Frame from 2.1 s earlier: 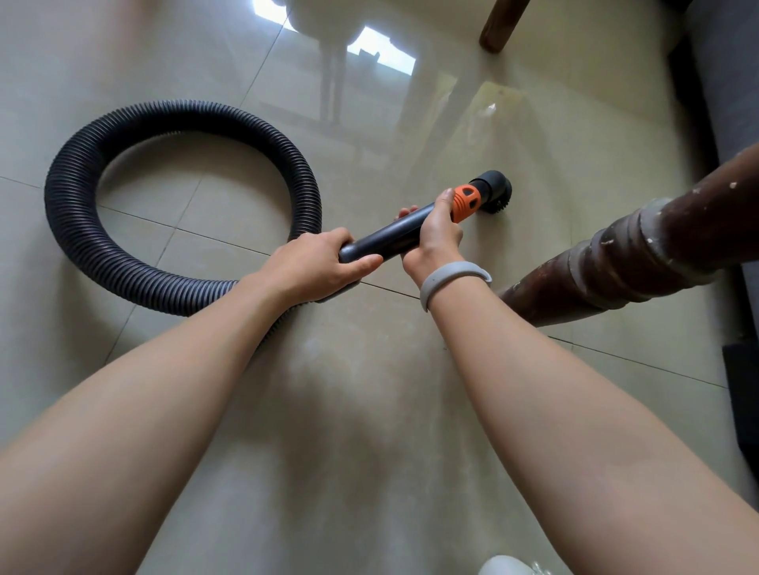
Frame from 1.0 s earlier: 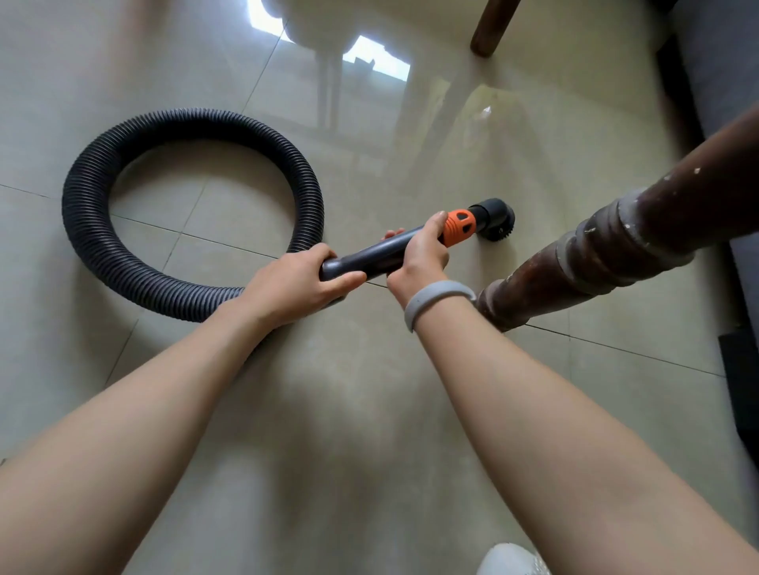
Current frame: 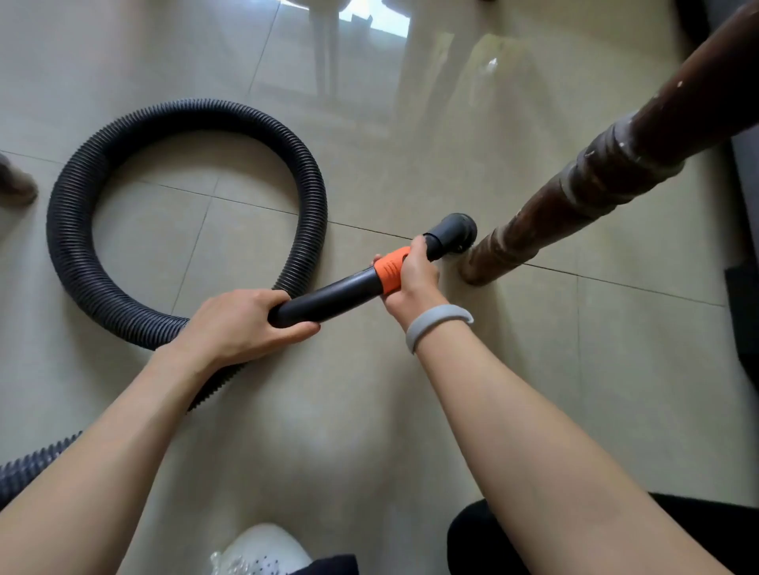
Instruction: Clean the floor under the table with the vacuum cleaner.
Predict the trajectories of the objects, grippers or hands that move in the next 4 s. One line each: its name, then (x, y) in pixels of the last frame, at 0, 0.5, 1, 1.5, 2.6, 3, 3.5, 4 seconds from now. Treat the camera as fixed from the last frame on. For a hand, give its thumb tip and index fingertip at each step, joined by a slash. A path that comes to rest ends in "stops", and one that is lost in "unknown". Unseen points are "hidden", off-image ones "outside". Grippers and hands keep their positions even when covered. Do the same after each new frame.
black ribbed vacuum hose with orange-trimmed brush wand: (330, 300) (353, 353) (466, 358) (414, 389) (551, 271) (593, 244) (564, 228) (592, 231)
left hand: (318, 319)/(288, 320) (354, 368)/(308, 362) (476, 376)/(435, 372) (432, 402)/(396, 411) (574, 284)/(556, 305) (623, 253)/(596, 274) (584, 243)/(557, 263) (610, 252)/(570, 264)
right hand: (409, 237)/(397, 256) (427, 308)/(413, 323) (524, 301)/(509, 318) (477, 347)/(464, 365) (558, 208)/(551, 230) (596, 199)/(591, 204) (566, 171)/(550, 192) (602, 163)/(594, 180)

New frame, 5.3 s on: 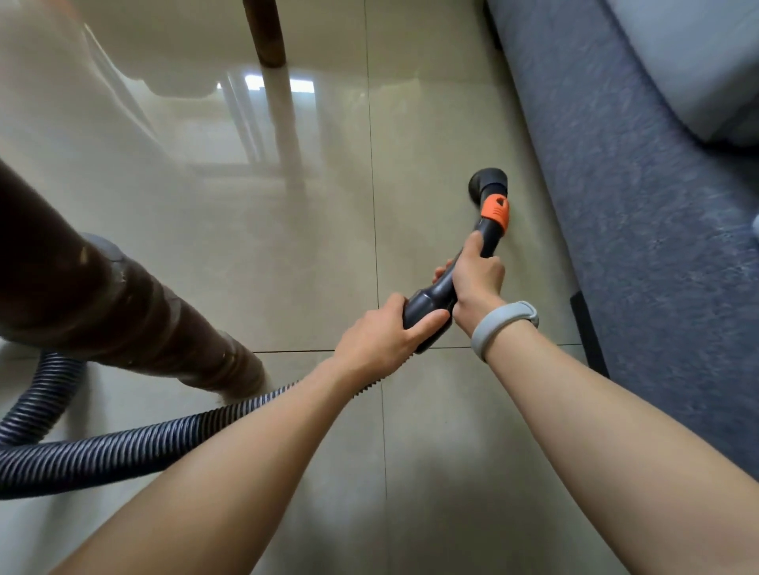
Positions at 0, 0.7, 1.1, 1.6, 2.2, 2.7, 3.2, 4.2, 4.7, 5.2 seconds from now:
black ribbed vacuum hose with orange-trimmed brush wand: (429, 302) (414, 385) (397, 410) (402, 296) (389, 213) (387, 209) (383, 325) (254, 488) outside hidden
left hand: (444, 309)/(412, 321) (409, 401)/(390, 408) (376, 396)/(360, 385) (360, 326)/(333, 256) (344, 299)/(332, 241) (342, 287)/(331, 233) (340, 289)/(326, 249) (222, 563)/(208, 557) outside unknown
right hand: (473, 233)/(460, 253) (450, 312)/(447, 333) (425, 316)/(430, 335) (400, 204)/(409, 223) (372, 124)/(387, 140) (360, 123)/(375, 136) (371, 222)/(386, 241) (285, 391)/(325, 382) (171, 538)/(199, 532) unknown

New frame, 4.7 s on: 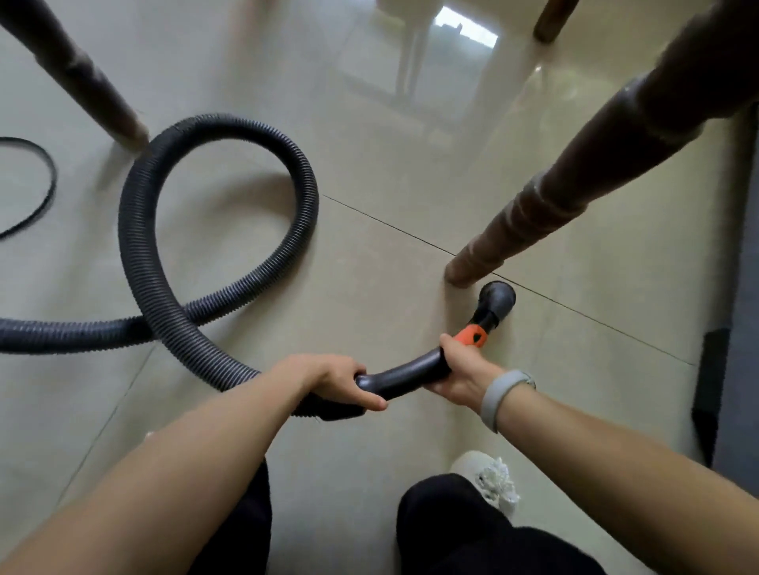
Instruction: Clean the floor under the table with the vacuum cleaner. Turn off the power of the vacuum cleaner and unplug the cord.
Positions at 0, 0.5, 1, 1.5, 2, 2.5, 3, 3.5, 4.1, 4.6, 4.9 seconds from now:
black ribbed vacuum hose with orange-trimmed brush wand: (401, 378) (190, 400) hidden hidden hidden hidden hidden hidden hidden hidden hidden
left hand: (383, 403)/(361, 393) (126, 417)/(86, 421) unknown
right hand: (435, 341)/(437, 348) (257, 348)/(267, 356) unknown

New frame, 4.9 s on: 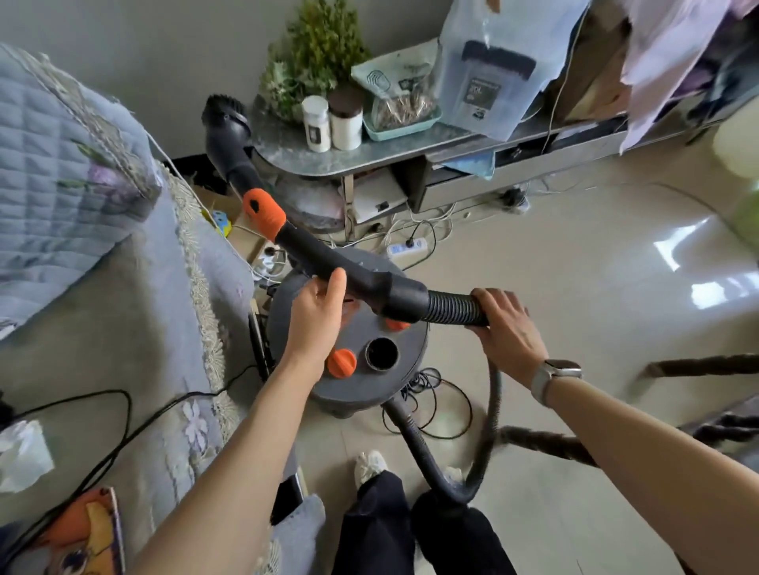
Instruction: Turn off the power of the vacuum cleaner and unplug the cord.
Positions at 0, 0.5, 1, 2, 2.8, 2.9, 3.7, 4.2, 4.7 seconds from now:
black ribbed vacuum hose with orange-trimmed brush wand: (391, 294) (447, 256) (456, 244) (308, 382) (358, 460) (371, 462) (408, 411) (395, 452) (421, 436)
left hand: (340, 268)/(350, 277) (456, 283)/(423, 234) (465, 267)/(431, 257) (282, 337)/(279, 351) (312, 431)/(284, 437) (322, 439)/(292, 444) (375, 414)/(323, 398) (372, 447)/(341, 445) (418, 461)/(396, 436)
right hand: (466, 326)/(471, 297) (460, 264)/(458, 223) (479, 187)/(475, 215) (325, 391)/(298, 352) (401, 476)/(391, 446) (413, 468)/(400, 441) (447, 405)/(426, 378) (450, 457)/(429, 422) (448, 444)/(432, 411)

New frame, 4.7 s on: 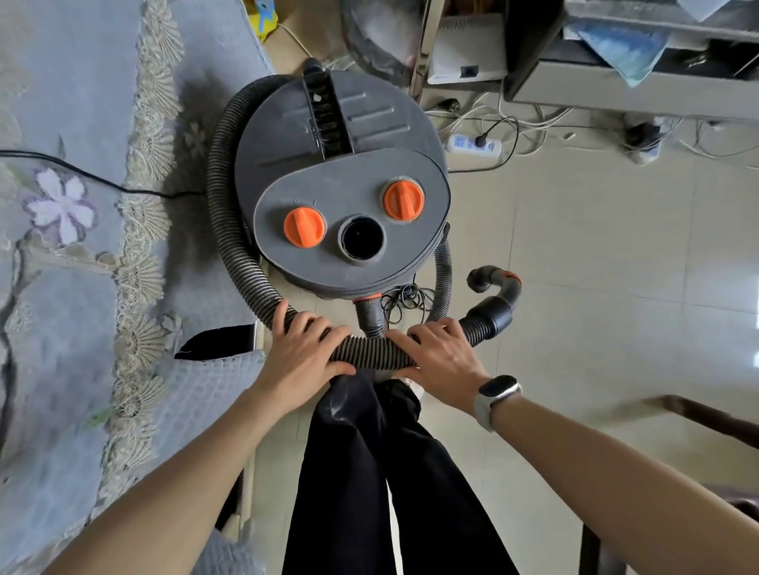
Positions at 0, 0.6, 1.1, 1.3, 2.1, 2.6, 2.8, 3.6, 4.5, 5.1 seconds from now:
black ribbed vacuum hose with orange-trimmed brush wand: (368, 352) (374, 361) (371, 398) (348, 395) (370, 353) (342, 340) (342, 340) (342, 340) (314, 122) (317, 123)
left hand: (350, 375)/(339, 339) (348, 375)/(330, 341) (338, 411)/(325, 378) (319, 409)/(301, 387) (347, 351)/(336, 330) (327, 224)/(319, 208) (314, 156)/(303, 140) (287, 50)/(276, 52) (292, 39)/(286, 67) (294, 85)/(289, 78)
right hand: (393, 375)/(393, 332) (442, 317)/(443, 325) (425, 348)/(437, 342) (405, 346)/(408, 346) (425, 336)/(428, 313) (414, 236)/(410, 213) (409, 159)/(401, 136) (360, 72)/(346, 68) (341, 75)/(321, 57) (333, 85)/(326, 82)

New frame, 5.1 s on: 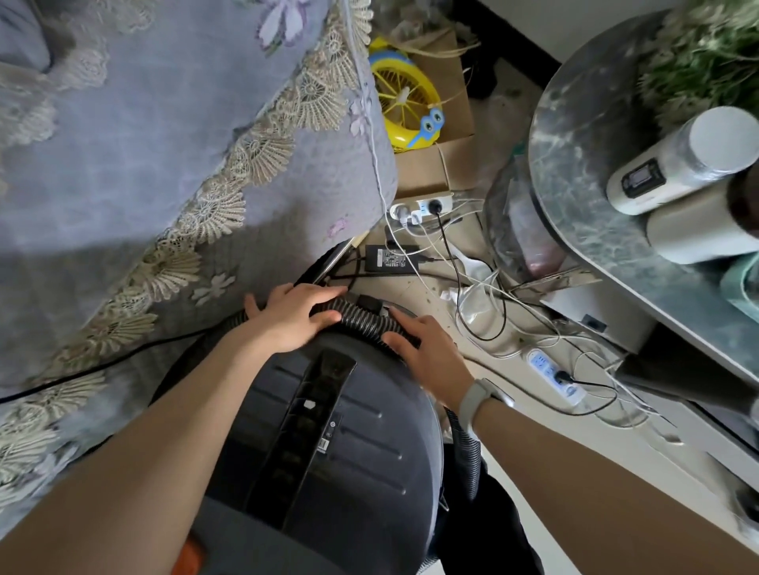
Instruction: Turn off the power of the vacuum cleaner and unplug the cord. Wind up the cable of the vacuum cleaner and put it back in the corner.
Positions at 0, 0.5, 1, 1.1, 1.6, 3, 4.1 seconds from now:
black ribbed vacuum hose with orange-trimmed brush wand: (362, 320) (377, 328) (438, 385) stops
black vacuum power cord with plug: (540, 403) (540, 403) (540, 403) (540, 403) (540, 403) (551, 440) (502, 407)
left hand: (340, 307)/(348, 283) (338, 308)/(324, 266) outside/(539, 528) outside/(562, 566) (587, 500)/(559, 463) (532, 401)/(534, 378) (497, 415)/(494, 413)
right hand: (383, 329)/(390, 303) (412, 346)/(415, 308) (634, 550)/(603, 525) outside/(652, 543) (631, 464)/(620, 443) (556, 401)/(555, 402) (525, 438)/(517, 416)

